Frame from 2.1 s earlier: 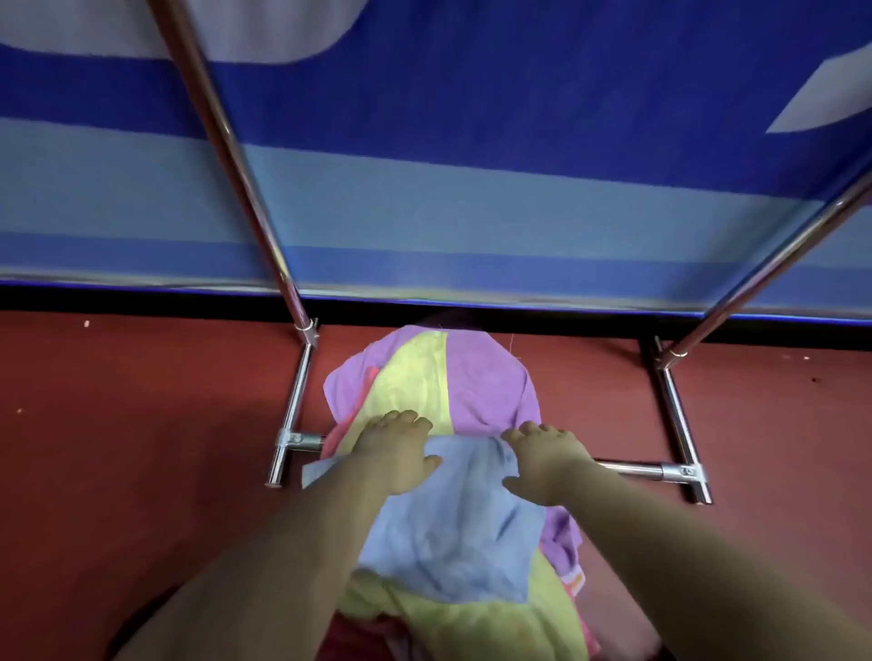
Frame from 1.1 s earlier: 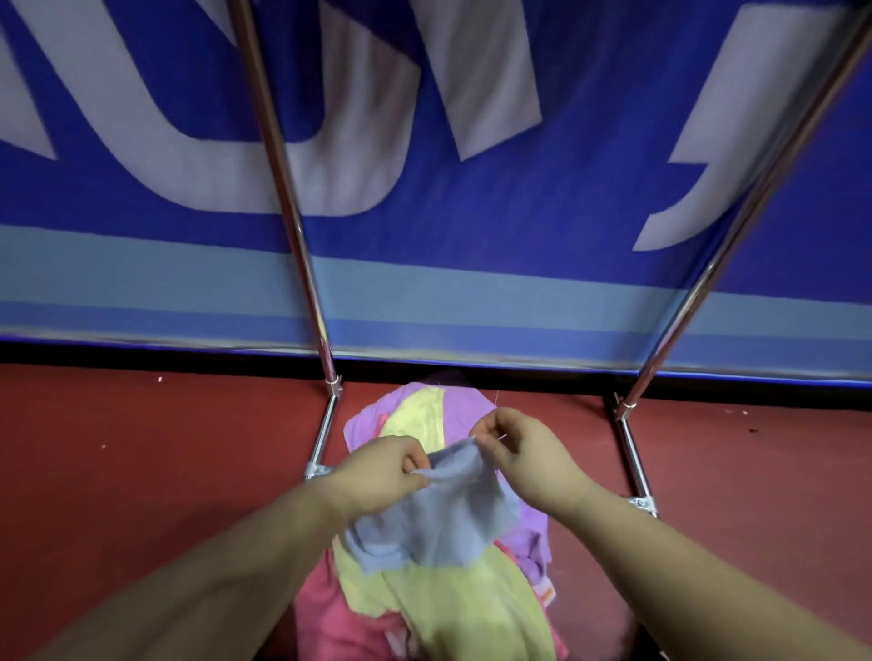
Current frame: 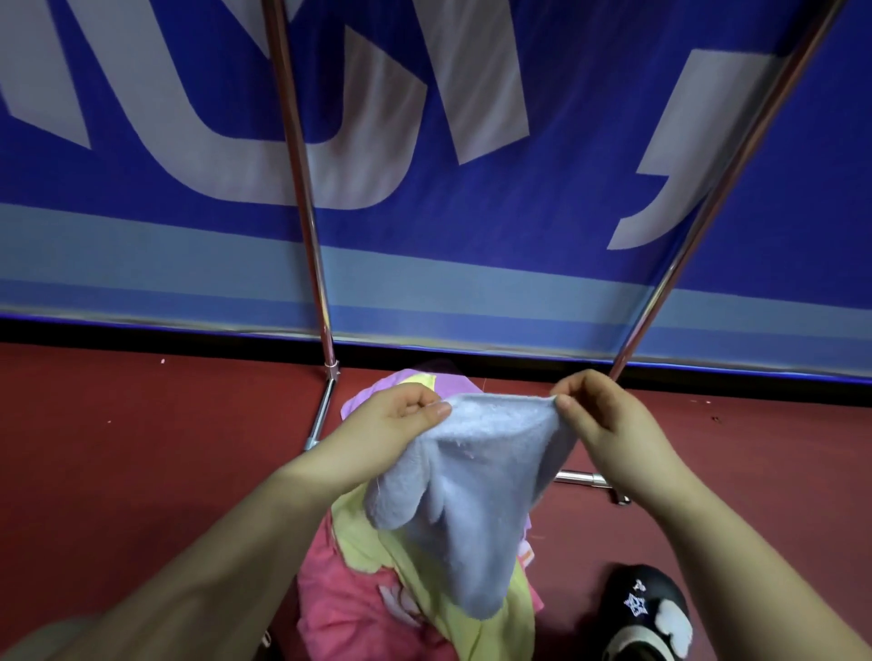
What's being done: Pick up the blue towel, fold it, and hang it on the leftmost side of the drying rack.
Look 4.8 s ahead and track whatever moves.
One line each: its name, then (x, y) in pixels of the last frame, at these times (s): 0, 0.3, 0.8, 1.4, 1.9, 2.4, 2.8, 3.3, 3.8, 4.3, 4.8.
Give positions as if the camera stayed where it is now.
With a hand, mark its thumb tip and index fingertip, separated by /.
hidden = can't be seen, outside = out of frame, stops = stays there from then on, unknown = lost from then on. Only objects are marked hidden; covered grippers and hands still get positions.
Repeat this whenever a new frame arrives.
light blue towel: (474, 484) (437, 479) (472, 451) (452, 495) (480, 462) (469, 484) (478, 468) (476, 489) (479, 484) (501, 458) (483, 471)
left hand: (456, 405)/(442, 423) (471, 387)/(482, 409) (445, 406)/(434, 394) (478, 392)/(491, 407) (465, 387)/(471, 389) (489, 401)/(497, 400) (479, 424)/(461, 435) (487, 412)/(495, 417) (463, 423)/(466, 416) (425, 403)/(420, 407) (468, 401)/(484, 396)
right hand: (557, 399)/(554, 404) (491, 403)/(472, 386) (543, 351)/(552, 364) (496, 405)/(488, 410) (538, 367)/(542, 380) (502, 400)/(497, 401) (558, 366)/(555, 373) (524, 415)/(524, 372) (514, 411)/(518, 418) (601, 382)/(598, 391) (524, 398)/(527, 396)

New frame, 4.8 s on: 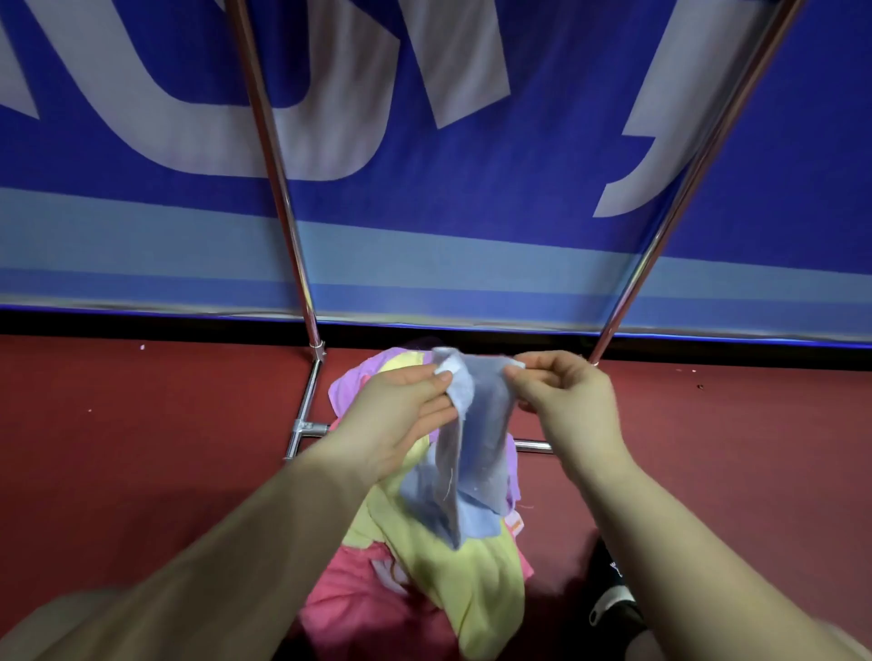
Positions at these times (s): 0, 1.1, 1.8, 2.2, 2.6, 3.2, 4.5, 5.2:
light blue towel: (466, 443) (442, 463) (468, 419) hidden hidden (510, 515) (536, 612) (604, 288)
left hand: (450, 374)/(467, 368) (447, 379)/(463, 379) (368, 237)/(397, 248) unknown
right hand: (507, 369)/(510, 367) (453, 423)/(469, 405) (614, 335)/(625, 352) unknown

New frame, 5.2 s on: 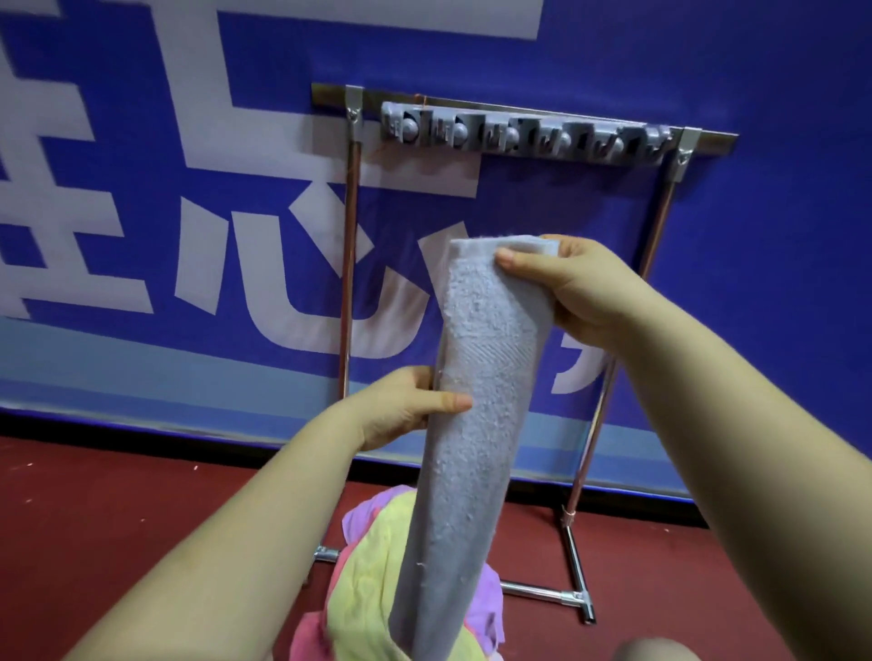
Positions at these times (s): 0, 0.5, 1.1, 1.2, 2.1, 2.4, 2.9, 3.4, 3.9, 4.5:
light blue towel: (470, 436) (486, 480) (462, 476) (465, 463) (444, 497) (453, 513) (401, 420) (376, 376) (387, 268) (380, 205)
left hand: (474, 399)/(483, 383) (474, 350)/(500, 344) (421, 351)/(440, 358) (433, 353)/(460, 383) (447, 372)/(450, 400) (447, 381)/(454, 394) (436, 312)/(446, 324) (394, 255)/(394, 263) (390, 165)/(394, 170) (380, 99)/(386, 114)
right hand: (492, 257)/(483, 258) (564, 324)/(494, 362) (489, 370)/(455, 373) (484, 344)/(462, 355) (490, 404)/(491, 402) (488, 414)/(487, 426) (435, 309)/(422, 341) (399, 246)/(382, 272) (407, 141)/(397, 172) (396, 86)/(403, 101)

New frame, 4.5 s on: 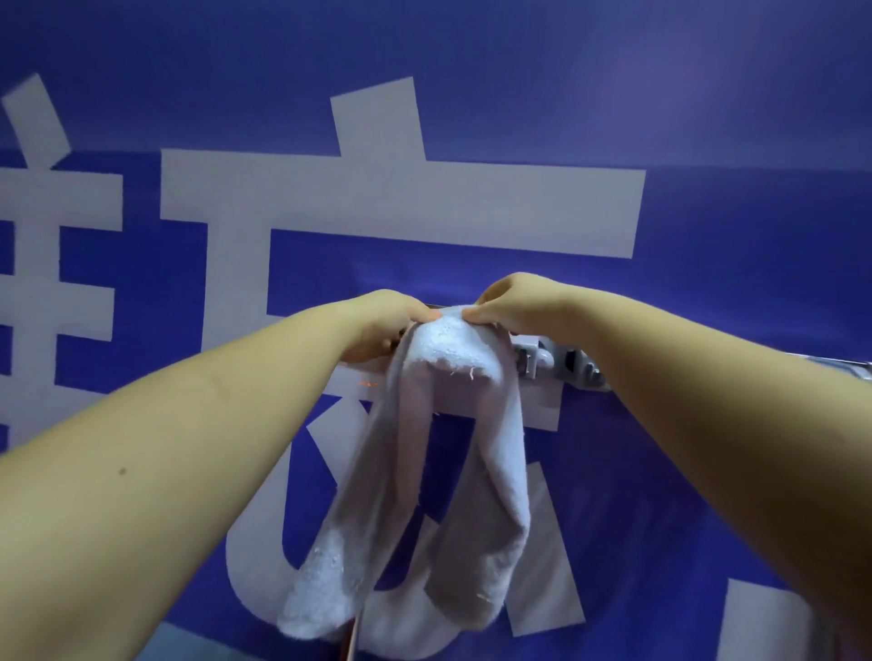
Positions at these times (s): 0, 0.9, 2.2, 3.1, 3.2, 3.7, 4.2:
light blue towel: (429, 463) (432, 497) (432, 491) (428, 500) (427, 502) (429, 497) outside
left hand: (441, 325)/(446, 337) (440, 360)/(440, 370) (394, 543)/(418, 574) (384, 598)/(386, 611) (393, 604)/(400, 606) outside outside
right hand: (464, 311)/(472, 326) (458, 333)/(465, 336) (445, 567)/(428, 577) (465, 601)/(461, 610) (450, 612)/(447, 614) outside/(425, 649) outside

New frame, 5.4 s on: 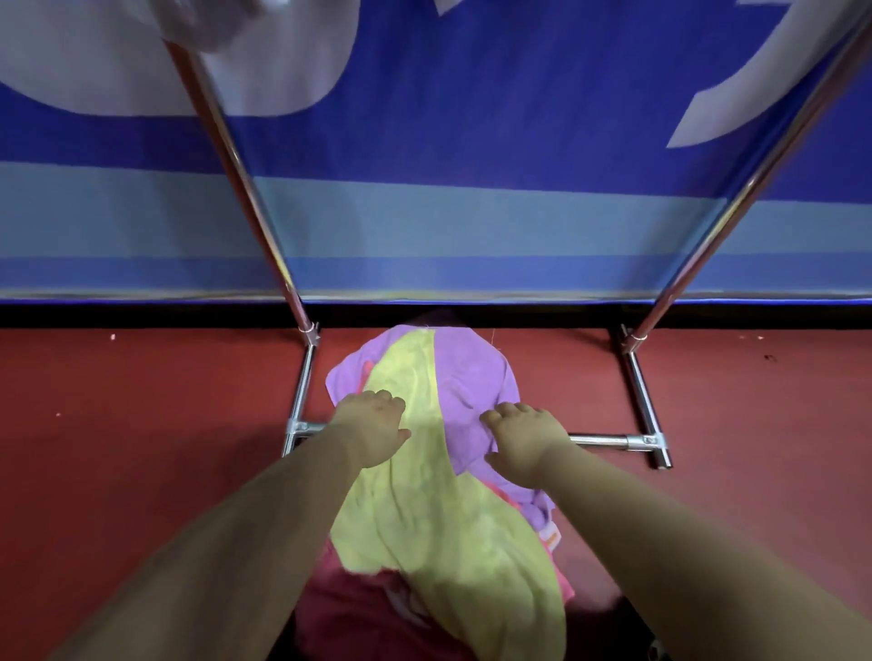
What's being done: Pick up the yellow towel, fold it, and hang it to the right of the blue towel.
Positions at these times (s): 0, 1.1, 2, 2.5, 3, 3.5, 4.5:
yellow towel: (433, 511) (421, 494) outside outside (494, 643) outside outside
left hand: (409, 424)/(396, 402) (411, 462)/(410, 458) (504, 581)/(481, 549) (524, 529)/(516, 566) (490, 534)/(466, 530) (490, 565)/(422, 523) (470, 482)/(488, 459)
right hand: (485, 449)/(485, 412) (445, 458)/(445, 453) (522, 503)/(517, 517) (556, 526)/(518, 515) (611, 498)/(606, 487) (534, 460)/(543, 500) (491, 500)/(498, 507)

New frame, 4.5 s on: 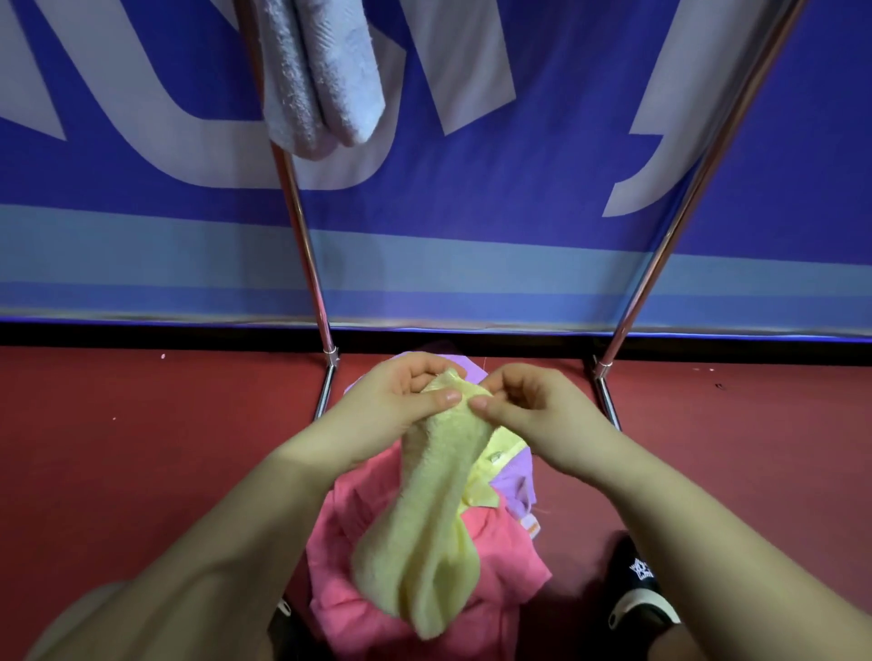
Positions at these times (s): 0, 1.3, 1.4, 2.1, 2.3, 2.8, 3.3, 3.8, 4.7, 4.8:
yellow towel: (433, 504) (446, 479) (453, 476) (482, 432) (482, 434) (465, 455) (448, 453) (448, 455) (514, 351) (611, 240)
left hand: (457, 398)/(467, 382) (454, 404)/(461, 406) (467, 401)/(474, 401) (424, 393)/(425, 391) (420, 371)/(427, 373) (471, 379)/(479, 369) (456, 366)/(462, 349) (447, 378)/(463, 388) (292, 20)/(332, 14) outside
right hand: (468, 403)/(472, 407) (491, 410)/(478, 376) (478, 410)/(465, 389) (568, 362)/(573, 367) (578, 361)/(583, 370) (495, 384)/(486, 364) (462, 370)/(444, 350) (458, 419)/(470, 406) outside/(755, 15) unknown

